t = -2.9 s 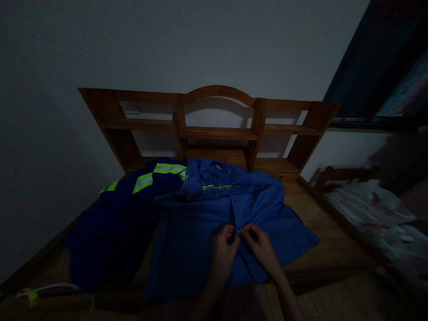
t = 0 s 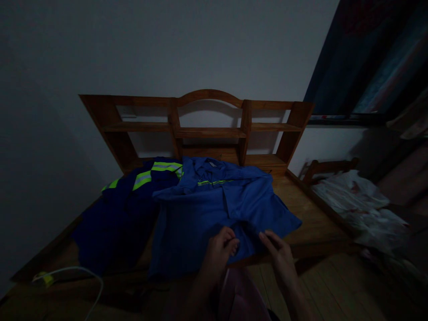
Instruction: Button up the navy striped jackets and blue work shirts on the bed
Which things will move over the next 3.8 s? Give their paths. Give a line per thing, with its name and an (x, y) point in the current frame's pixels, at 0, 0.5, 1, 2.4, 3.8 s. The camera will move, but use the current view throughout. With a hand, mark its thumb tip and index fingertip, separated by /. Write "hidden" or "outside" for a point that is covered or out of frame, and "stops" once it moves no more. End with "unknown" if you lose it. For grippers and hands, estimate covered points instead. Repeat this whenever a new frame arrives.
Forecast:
left hand: (236, 239)/(236, 240) (239, 243)/(238, 239) (239, 240)/(238, 231) (240, 238)/(234, 231) (241, 241)/(234, 232)
right hand: (261, 236)/(260, 233) (247, 246)/(238, 241) (250, 243)/(244, 239) (243, 243)/(244, 243) (245, 244)/(246, 242)

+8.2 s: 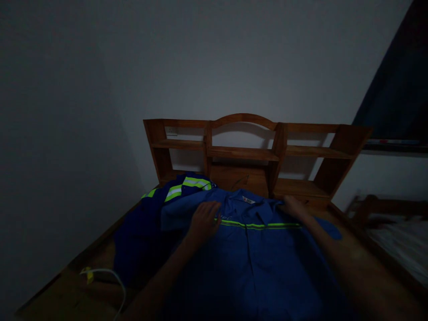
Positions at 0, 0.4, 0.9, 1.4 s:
blue work shirt with thin yellow chest stripe: (251, 262) (248, 251) (248, 245) (249, 253)
left hand: (218, 214)/(219, 203) (240, 195)/(238, 190) (239, 183)/(234, 178) (212, 193)/(213, 192)
right hand: (279, 206)/(278, 204) (272, 206)/(271, 193) (263, 187)/(266, 180) unknown

